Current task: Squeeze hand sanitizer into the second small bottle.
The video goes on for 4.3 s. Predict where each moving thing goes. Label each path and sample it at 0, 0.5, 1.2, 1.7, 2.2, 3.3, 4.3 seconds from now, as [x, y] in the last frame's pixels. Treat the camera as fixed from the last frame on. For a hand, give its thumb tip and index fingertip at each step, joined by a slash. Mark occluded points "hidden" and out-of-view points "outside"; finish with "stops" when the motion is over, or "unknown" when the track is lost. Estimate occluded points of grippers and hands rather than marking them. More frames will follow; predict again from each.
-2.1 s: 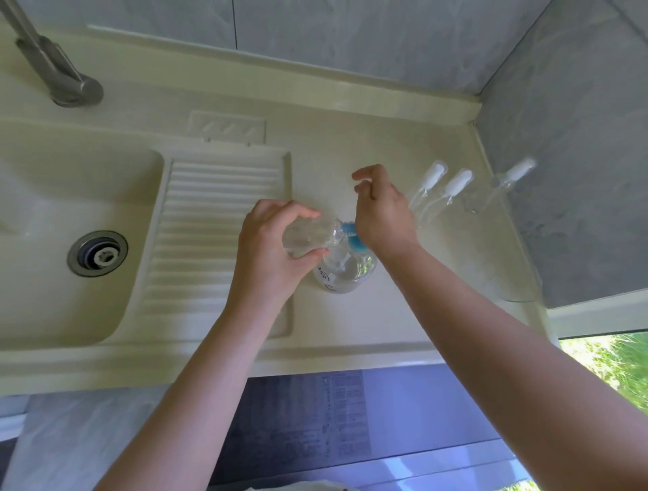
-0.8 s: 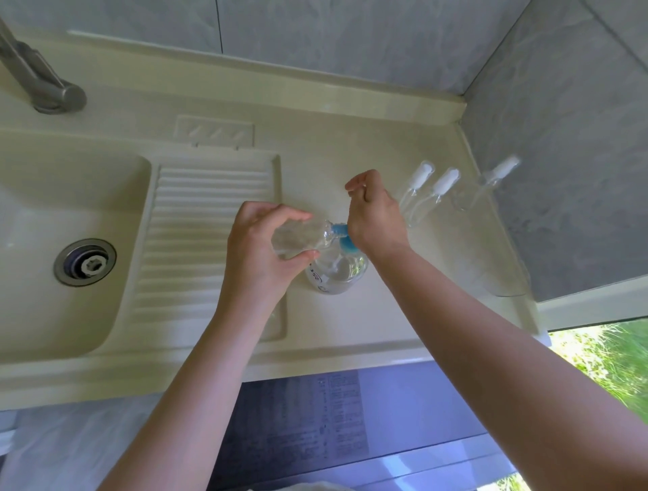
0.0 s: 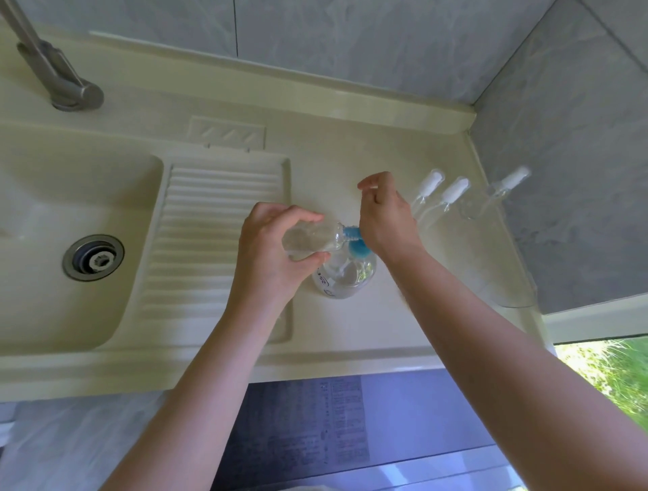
right hand: [376, 190]/[364, 186] [378, 199]/[361, 186] [371, 193]/[365, 179] [372, 199]/[358, 181] [376, 203]/[354, 179] [370, 190]/[360, 177] [377, 206]/[355, 180]

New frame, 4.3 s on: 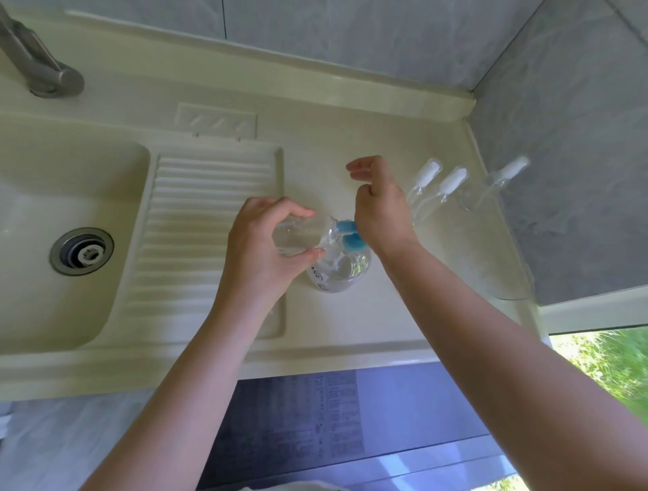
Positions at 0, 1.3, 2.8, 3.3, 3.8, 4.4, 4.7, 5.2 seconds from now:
right hand: [372, 198]/[349, 170] [360, 185]/[349, 157] [359, 177]/[356, 164] [355, 179]/[355, 170] [353, 180]/[360, 163] [359, 188]/[352, 170] [357, 192]/[352, 171] [362, 189]/[347, 175]

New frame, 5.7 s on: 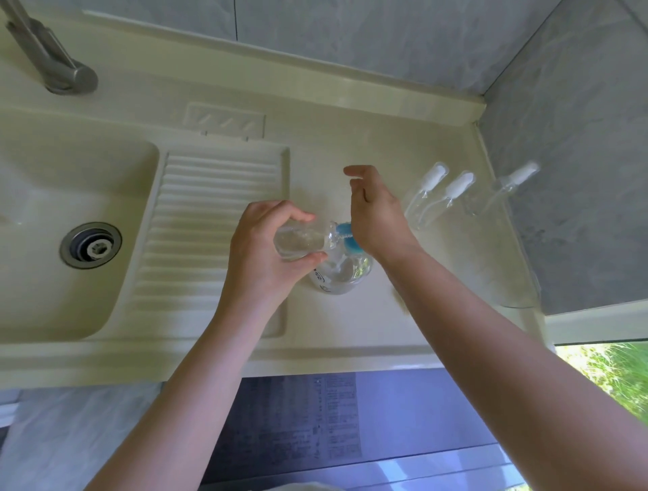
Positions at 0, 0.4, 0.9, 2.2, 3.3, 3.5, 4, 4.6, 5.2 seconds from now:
right hand: [360, 187]/[344, 171] [362, 196]/[347, 177] [365, 189]/[355, 173] [359, 187]/[355, 168] [368, 196]/[346, 171] [367, 190]/[349, 168] [365, 197]/[343, 173] [372, 200]/[361, 167] [363, 191]/[361, 169]

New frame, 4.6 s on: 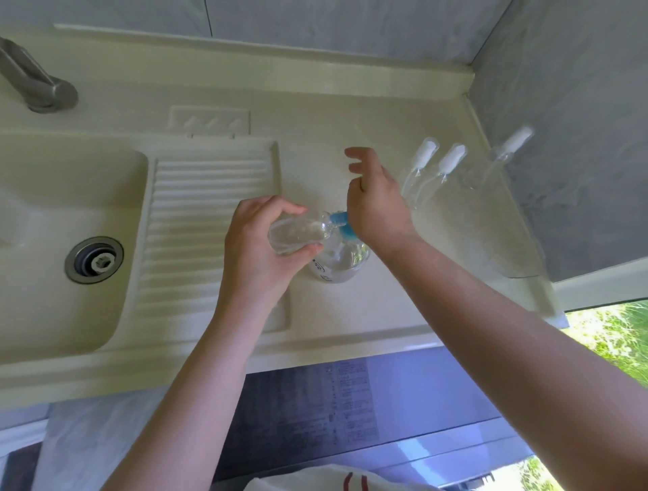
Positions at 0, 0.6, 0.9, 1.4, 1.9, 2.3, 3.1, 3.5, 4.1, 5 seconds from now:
right hand: [363, 184]/[349, 151] [353, 176]/[349, 153] [357, 173]/[359, 146] [347, 168]/[355, 151] [350, 175]/[349, 150] [351, 173]/[349, 140] [352, 175]/[350, 143] [354, 175]/[345, 151] [360, 179]/[336, 154] [353, 172]/[341, 154]

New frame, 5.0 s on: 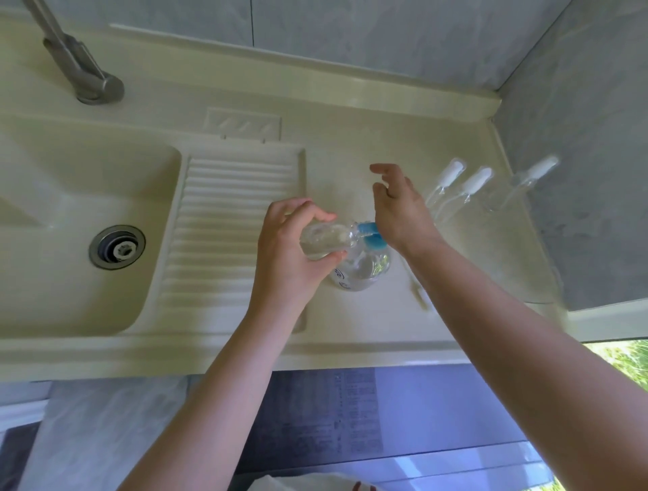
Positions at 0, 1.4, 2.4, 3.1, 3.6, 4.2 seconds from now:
right hand: [381, 184]/[370, 167] [384, 179]/[373, 161] [376, 178]/[369, 166] [379, 176]/[375, 158] [377, 168]/[374, 157] [378, 182]/[368, 167]

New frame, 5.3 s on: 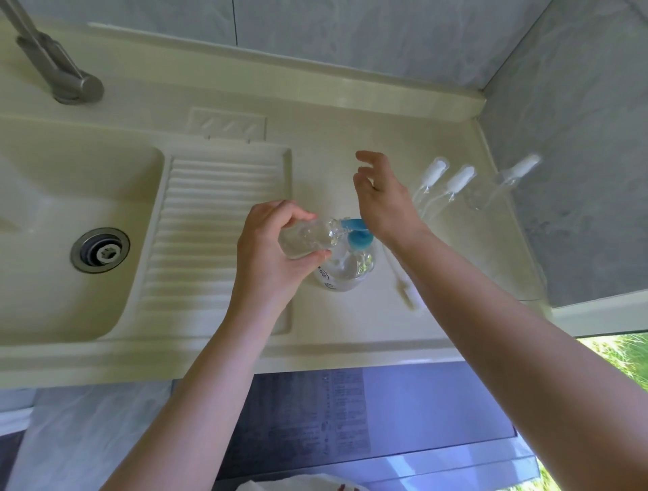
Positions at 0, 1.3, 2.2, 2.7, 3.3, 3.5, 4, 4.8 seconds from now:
right hand: [362, 177]/[356, 157] [358, 177]/[356, 157] [357, 176]/[358, 159] [359, 177]/[354, 164] [354, 172]/[360, 156] [357, 175]/[352, 154] [352, 178]/[342, 159] [353, 181]/[341, 155]

